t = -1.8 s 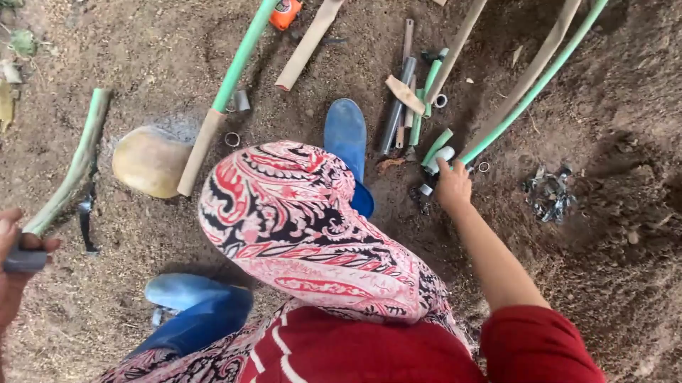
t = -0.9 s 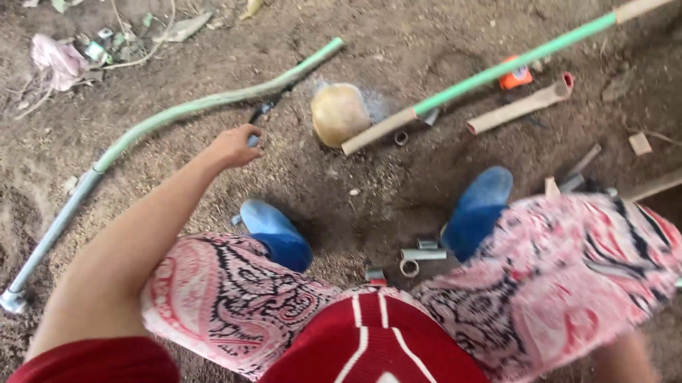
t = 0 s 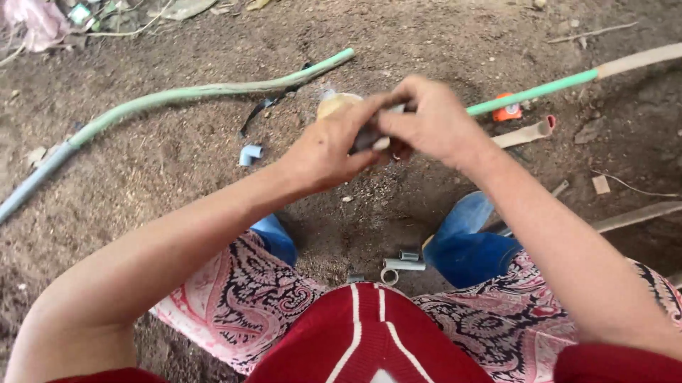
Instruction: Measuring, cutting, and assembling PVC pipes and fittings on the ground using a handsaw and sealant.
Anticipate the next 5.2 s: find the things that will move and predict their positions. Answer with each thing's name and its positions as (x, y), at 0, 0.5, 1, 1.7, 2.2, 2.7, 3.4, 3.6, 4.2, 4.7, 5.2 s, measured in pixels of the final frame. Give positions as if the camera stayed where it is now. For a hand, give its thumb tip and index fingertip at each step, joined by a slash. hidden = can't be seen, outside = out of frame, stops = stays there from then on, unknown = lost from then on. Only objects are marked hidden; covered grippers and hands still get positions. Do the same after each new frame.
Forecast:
large pale blue PVC elbow: (390, 115) (324, 116) (347, 130) (366, 137) (371, 135) (373, 128) (365, 135) (371, 136) (374, 133) (366, 134) (348, 144)
short dark grey pipe stub: (364, 139) (304, 116) (323, 135) (340, 142) (344, 137) (349, 132) (339, 138) (345, 140) (348, 131) (343, 134) (329, 142)
long green hose with tan sleeves: (533, 93) (533, 93) (559, 74) (586, 62) (573, 64) (584, 58) (598, 46) (603, 42) (614, 36) (635, 37) (677, 50)
left hand: (382, 155)/(394, 91) (321, 123)/(318, 112) (347, 123)/(343, 121) (364, 127)/(363, 125) (370, 132)/(362, 128) (374, 138)/(371, 122) (366, 122)/(360, 124) (371, 124)/(367, 126) (375, 141)/(368, 128) (371, 148)/(356, 132) (344, 153)/(345, 135)
right hand: (370, 119)/(389, 106) (394, 137)/(398, 145) (409, 95)/(398, 106) (404, 94)/(402, 107) (393, 102)/(392, 111) (398, 96)/(399, 104) (395, 103)/(400, 110) (396, 101)/(400, 108) (394, 105)/(398, 110) (387, 101)/(386, 108) (385, 111)/(381, 112)

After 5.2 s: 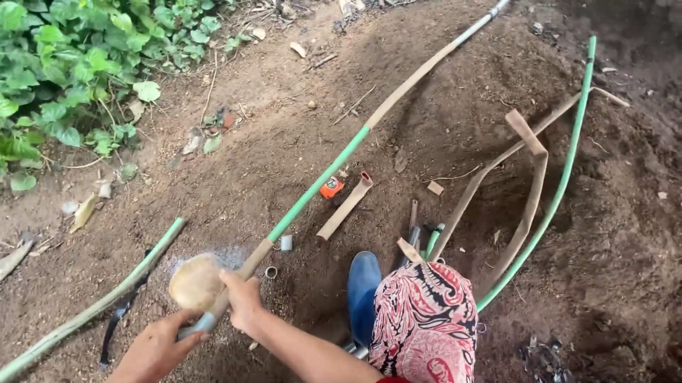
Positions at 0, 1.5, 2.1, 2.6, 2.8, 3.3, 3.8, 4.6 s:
large pale blue PVC elbow: (205, 323) (131, 357) outside outside stops
short dark grey pipe stub: (186, 333) hidden hidden outside outside stops
long green hose with tan sleeves: (320, 183) (172, 271) (171, 318) outside outside stops
curved, worn pale green hose: (80, 321) (80, 321) (80, 321) (80, 321) (80, 321) (80, 321) (142, 352) (253, 230)
left hand: (203, 336)/(200, 315) (157, 354)/(152, 335) outside outside outside outside outside (168, 327)/(154, 324)
right hand: (224, 274)/(225, 274) (281, 232)/(284, 242) (287, 236)/(286, 247) (292, 238)/(293, 260) (261, 269)/(264, 286) (316, 270)/(317, 275) (319, 289)/(320, 296) (154, 331)/(125, 323)

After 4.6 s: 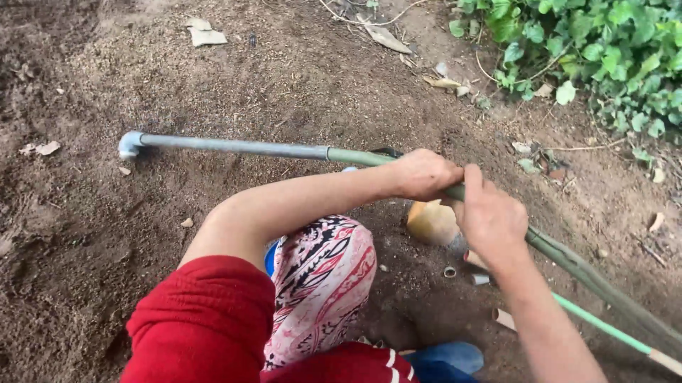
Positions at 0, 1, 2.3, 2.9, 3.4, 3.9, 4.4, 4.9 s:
long green hose with tan sleeves: (599, 322) (599, 322) (617, 339) outside outside outside outside outside
curved, worn pale green hose: (538, 240) (548, 256) (529, 152) stops
long grey PVC pipe with elbow end: (229, 146) (174, 154) (377, 161) (403, 184) (409, 192) (413, 187) (402, 182) (402, 184)
left hand: (444, 191)/(445, 179) (257, 158)/(251, 154) (448, 217)/(432, 204) (453, 220)/(441, 213) (457, 232)/(444, 220) (462, 235)/(448, 222) (458, 223)/(442, 212) (456, 226)/(439, 217)
right hand: (467, 196)/(476, 174) (587, 246)/(599, 260) (471, 246)/(459, 251) (539, 249)/(511, 245) (545, 258)/(517, 256) (535, 252)/(511, 253) (533, 248)/(508, 246) (528, 245)/(502, 244)

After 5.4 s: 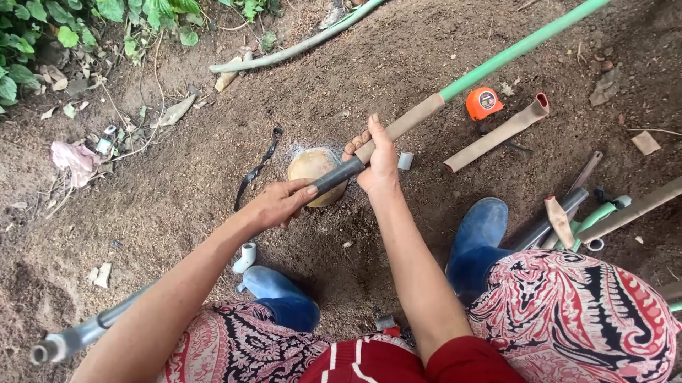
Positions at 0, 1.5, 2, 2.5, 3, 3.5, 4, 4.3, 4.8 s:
long green hose with tan sleeves: (522, 47) (544, 34) (544, 34) (551, 16) (546, 14) (511, 64) (547, 38) (546, 24) (558, 23)
long grey PVC pipe with elbow end: (205, 255) (223, 260) (227, 262) (250, 246) (246, 243) (278, 228) (245, 218) (230, 216) (255, 195)
left hand: (316, 189)/(317, 185) (318, 188)/(323, 185) (319, 189)/(323, 187) (310, 190)/(319, 192) (301, 213)/(305, 206) (307, 228)/(310, 214) (277, 209)/(279, 189) (265, 209)/(265, 187) (264, 202)/(263, 180)
right hand: (378, 111)/(368, 137) (384, 113)/(376, 138) (385, 112)/(374, 137) (366, 115)/(363, 141) (361, 118)/(360, 144) (384, 122)/(394, 137) (374, 119)/(381, 133) (366, 114)/(364, 132) (385, 114)/(378, 127)

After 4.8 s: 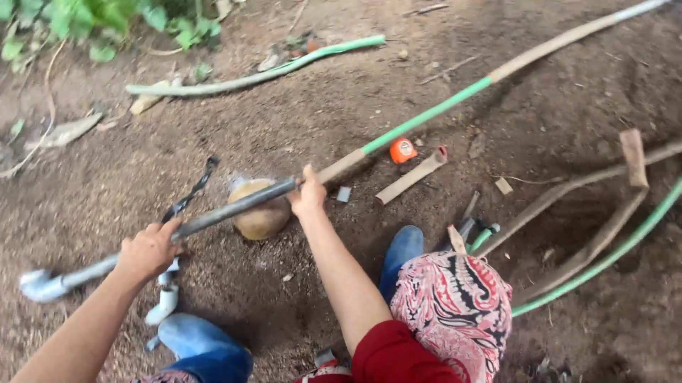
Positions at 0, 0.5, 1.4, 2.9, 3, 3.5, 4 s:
long green hose with tan sleeves: (427, 115) (431, 117) (418, 129) stops
long grey PVC pipe with elbow end: (165, 238) (172, 228) (185, 236) (145, 257) stops
short tan flat hose with red lining: (412, 177) (412, 177) (412, 177) (236, 202) (241, 213) (251, 208) (244, 201)
left hand: (179, 243)/(180, 219) (198, 235)/(193, 202) (196, 263)/(190, 230) (232, 223)/(201, 175) (234, 228)/(212, 183) (238, 210)/(229, 188) (223, 210)/(212, 202)
right hand: (313, 163)/(307, 173) (313, 197)/(315, 204) (434, 124)/(431, 118) (192, 221)/(173, 207) (208, 228)/(184, 206) (211, 209)/(202, 204) (210, 215)/(195, 181)

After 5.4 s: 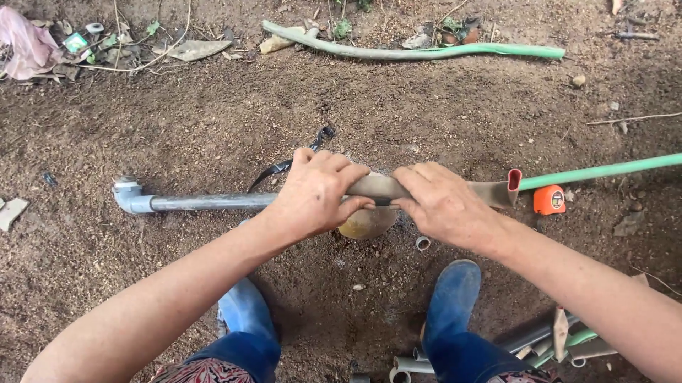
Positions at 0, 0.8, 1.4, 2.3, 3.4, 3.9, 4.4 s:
short tan flat hose with red lining: (400, 188) (408, 179) (399, 185) (381, 181) (383, 177) (412, 178) (414, 187)
left hand: (370, 204)/(365, 174) (375, 195)/(373, 171) (375, 201)/(373, 184) (378, 190)/(380, 170) (351, 194)/(354, 165) (375, 195)/(379, 168) (378, 199)/(377, 184)
right hand: (399, 198)/(392, 176) (404, 193)/(395, 173) (395, 195)/(392, 180) (401, 189)/(397, 177) (423, 183)/(417, 166) (399, 189)/(392, 173) (399, 195)/(397, 180)

